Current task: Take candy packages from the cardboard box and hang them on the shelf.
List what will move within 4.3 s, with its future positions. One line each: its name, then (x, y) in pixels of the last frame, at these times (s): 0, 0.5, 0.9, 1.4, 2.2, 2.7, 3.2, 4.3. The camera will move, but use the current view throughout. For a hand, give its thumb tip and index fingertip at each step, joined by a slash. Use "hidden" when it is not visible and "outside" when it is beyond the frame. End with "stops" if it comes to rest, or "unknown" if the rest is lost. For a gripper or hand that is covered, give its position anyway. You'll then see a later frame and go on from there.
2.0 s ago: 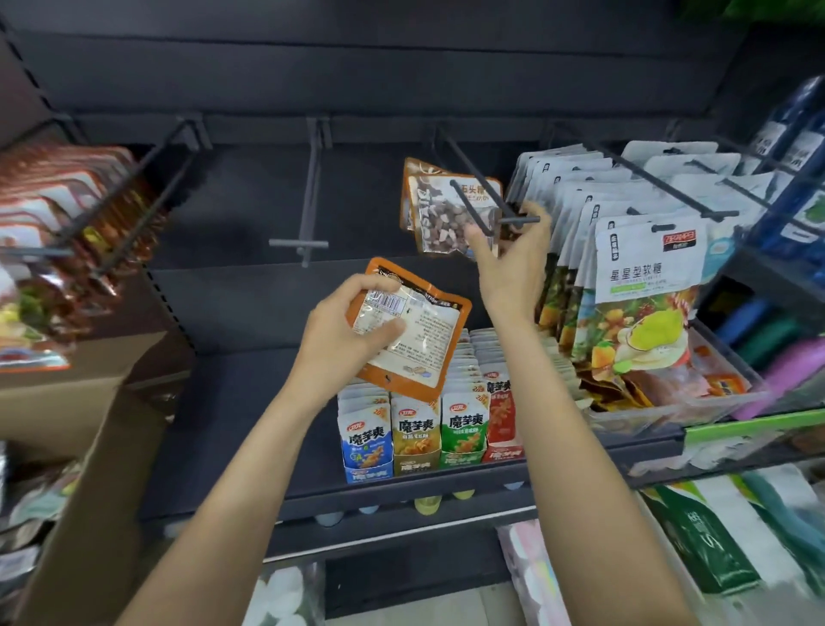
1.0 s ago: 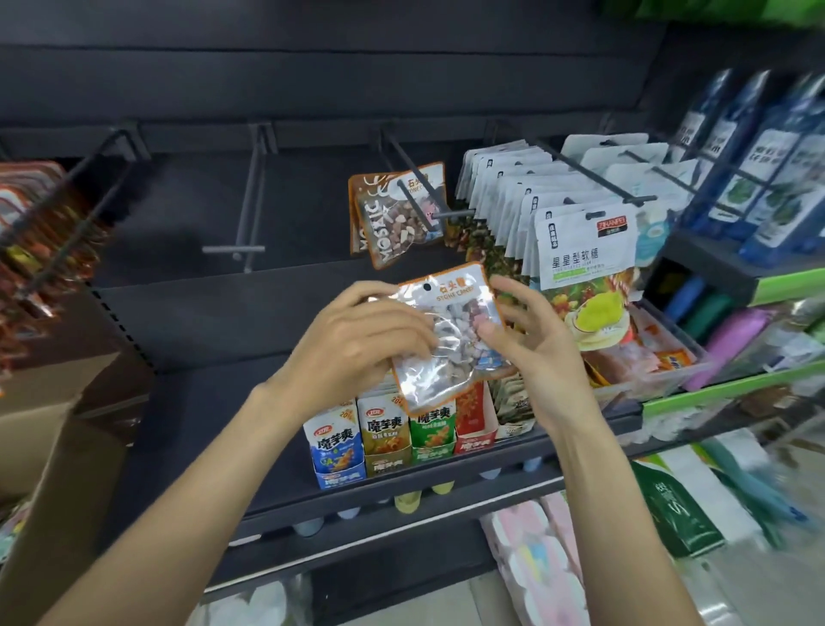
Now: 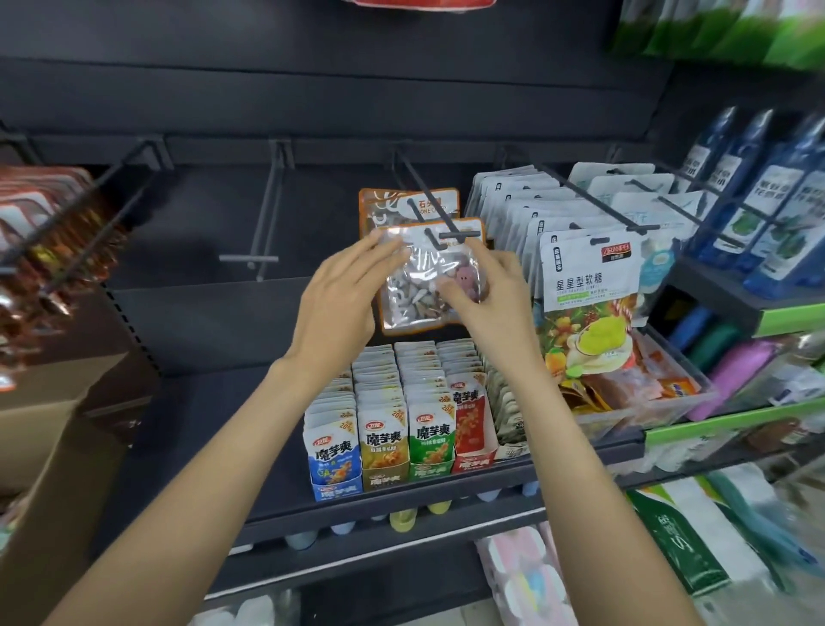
orange-edged stone candy pouch: (429, 275) (409, 224) (408, 231) stops
left hand: (360, 284)/(398, 246) (393, 271)/(391, 223) (118, 449)/(152, 444) outside outside outside outside outside
right hand: (443, 277)/(463, 234) (433, 267)/(451, 224) (282, 418)/(275, 416) outside outside outside/(3, 568) outside outside

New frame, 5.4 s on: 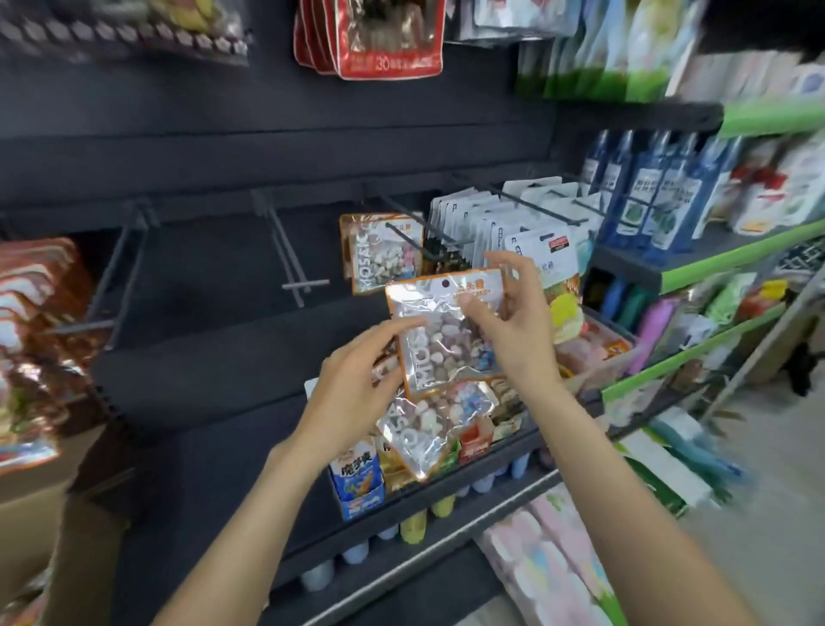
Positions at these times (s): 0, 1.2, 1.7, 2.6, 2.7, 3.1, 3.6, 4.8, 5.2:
orange-edged stone candy pouch: (447, 329) (425, 238) (425, 238) (425, 238) (425, 238) hidden hidden hidden hidden
orange-edged stone candy pouch: (436, 423) (410, 351) (463, 333) (434, 277) (417, 266) (409, 241) (409, 241) hidden hidden
orange-edged stone candy pouch: hidden (349, 331) (405, 316) (407, 357) (391, 347) (390, 329) (438, 300) (391, 256) (391, 256)
left hand: (394, 369)/(427, 320) (375, 334)/(368, 305) (421, 307)/(407, 272) (416, 304)/(387, 248) (386, 306)/(369, 251) (377, 311)/(361, 265) (428, 296)/(401, 242) (398, 305)/(369, 252) (300, 505)/(316, 486)
right hand: (462, 294)/(481, 263) (437, 286)/(436, 270) (474, 318)/(470, 278) (438, 273)/(435, 249) (423, 261)/(423, 249) (442, 278)/(441, 256) (469, 289)/(464, 247) (417, 288)/(417, 266) (400, 455)/(392, 438)

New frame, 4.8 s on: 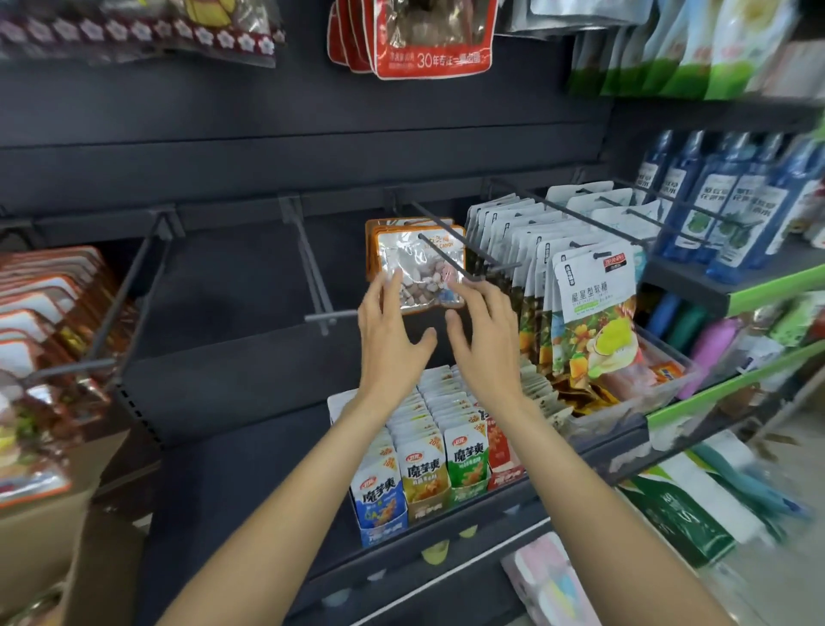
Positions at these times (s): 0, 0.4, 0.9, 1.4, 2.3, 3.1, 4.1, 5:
red-edged vitamin C gummy pouch: hidden hidden hidden hidden hidden outside outside (196, 525)
left hand: (431, 327)/(401, 268) (318, 572)/(337, 546) outside outside outside outside outside outside
right hand: (453, 309)/(454, 284) (432, 516)/(424, 492) outside outside/(16, 622) outside/(57, 592) outside/(92, 609) outside outside/(346, 582)

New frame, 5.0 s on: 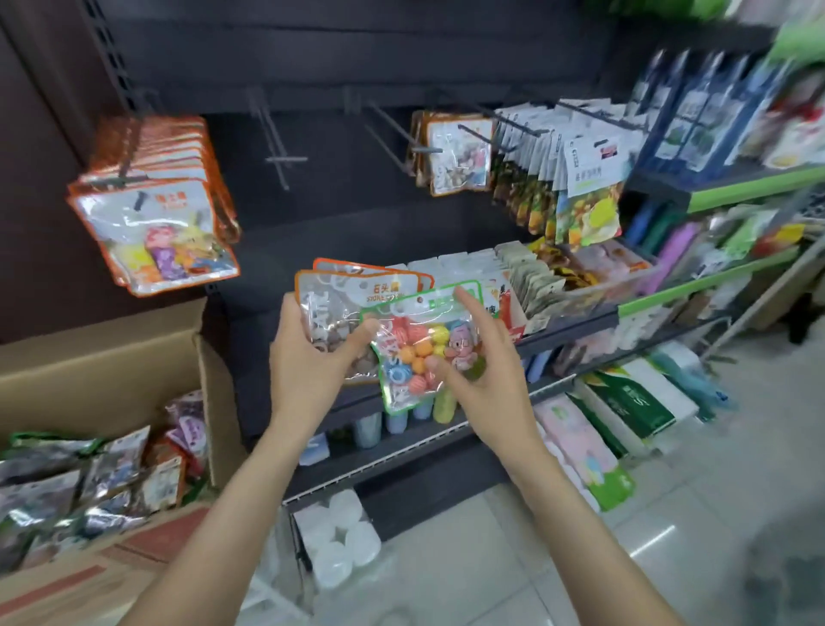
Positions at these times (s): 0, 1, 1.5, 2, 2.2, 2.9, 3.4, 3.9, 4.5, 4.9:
green-edged colorful gumball pouch: (427, 345) (415, 215) (413, 214) (381, 172) stops
red-edged vitamin C gummy pouch: (355, 268) (370, 199) (374, 194) (376, 227) (409, 206) (532, 151) (561, 135) (550, 139) (546, 104) (546, 104)
orange-edged stone candy pouch: (351, 320) (376, 259) (375, 256) (373, 283) (397, 269) (510, 225) (515, 213) (510, 219) (488, 201) (518, 192)
left hand: (375, 322)/(336, 308) (384, 238)/(357, 242) (381, 233)/(358, 238) (362, 260)/(345, 264) (382, 250)/(373, 244) (506, 219)/(491, 171) (506, 204)/(502, 173) (502, 203)/(495, 173) (477, 184)/(474, 157) (505, 151)/(503, 159)
right hand: (427, 356)/(452, 290) (418, 221)/(441, 167) (415, 217)/(438, 165) (385, 184)/(400, 137) (419, 195)/(427, 165) (521, 215)/(548, 175) (535, 161)/(537, 141) (523, 160)/(523, 140) (507, 158)/(510, 131) (551, 162)/(540, 149)

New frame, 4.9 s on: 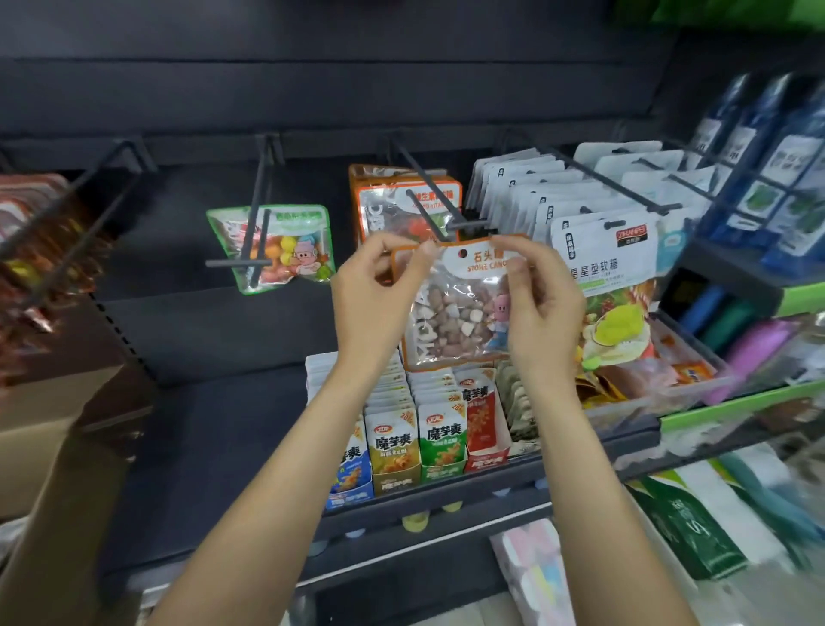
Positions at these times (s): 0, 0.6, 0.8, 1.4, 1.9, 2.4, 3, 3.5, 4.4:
orange-edged stone candy pouch: (454, 305) (430, 265) (420, 230) (408, 227) stops
left hand: (432, 243)/(425, 256) (400, 213)/(395, 229) (396, 218)/(376, 184) (370, 302)/(368, 281) (5, 611)/(41, 590) outside outside outside outside
right hand: (518, 258)/(497, 239) (432, 263)/(449, 229) (416, 257)/(439, 199) (436, 309)/(433, 285) (86, 585)/(85, 571) outside outside/(27, 538) outside/(46, 529) outside

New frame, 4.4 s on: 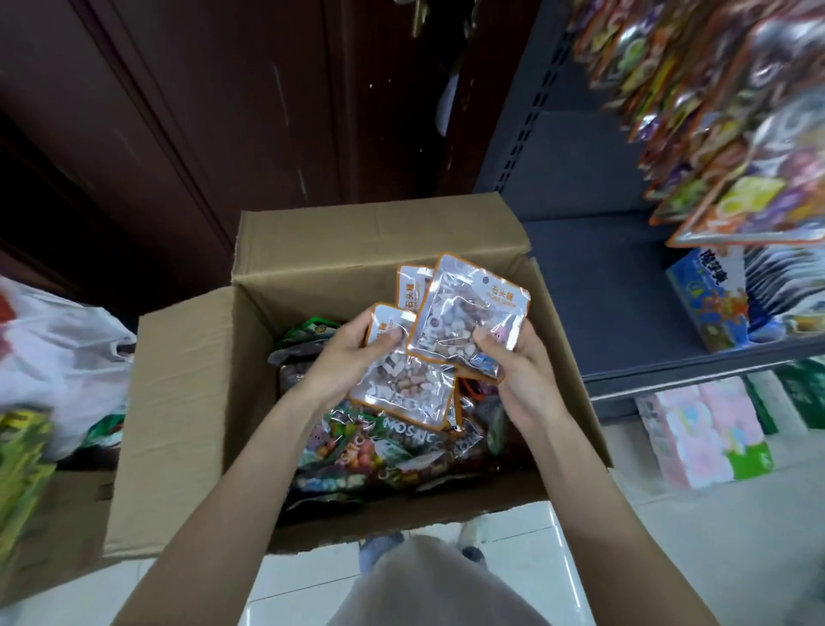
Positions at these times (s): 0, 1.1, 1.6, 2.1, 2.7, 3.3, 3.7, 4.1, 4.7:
orange-edged stone candy pouch: (469, 316) outside outside outside outside outside outside outside hidden
orange-edged stone candy pouch: (415, 289) outside hidden hidden outside outside outside outside outside
orange-edged stone candy pouch: (402, 370) outside outside outside outside outside outside outside outside
left hand: (401, 330)/(409, 317) outside outside outside outside outside outside outside outside
right hand: (473, 335)/(477, 310) outside outside outside outside outside outside outside outside

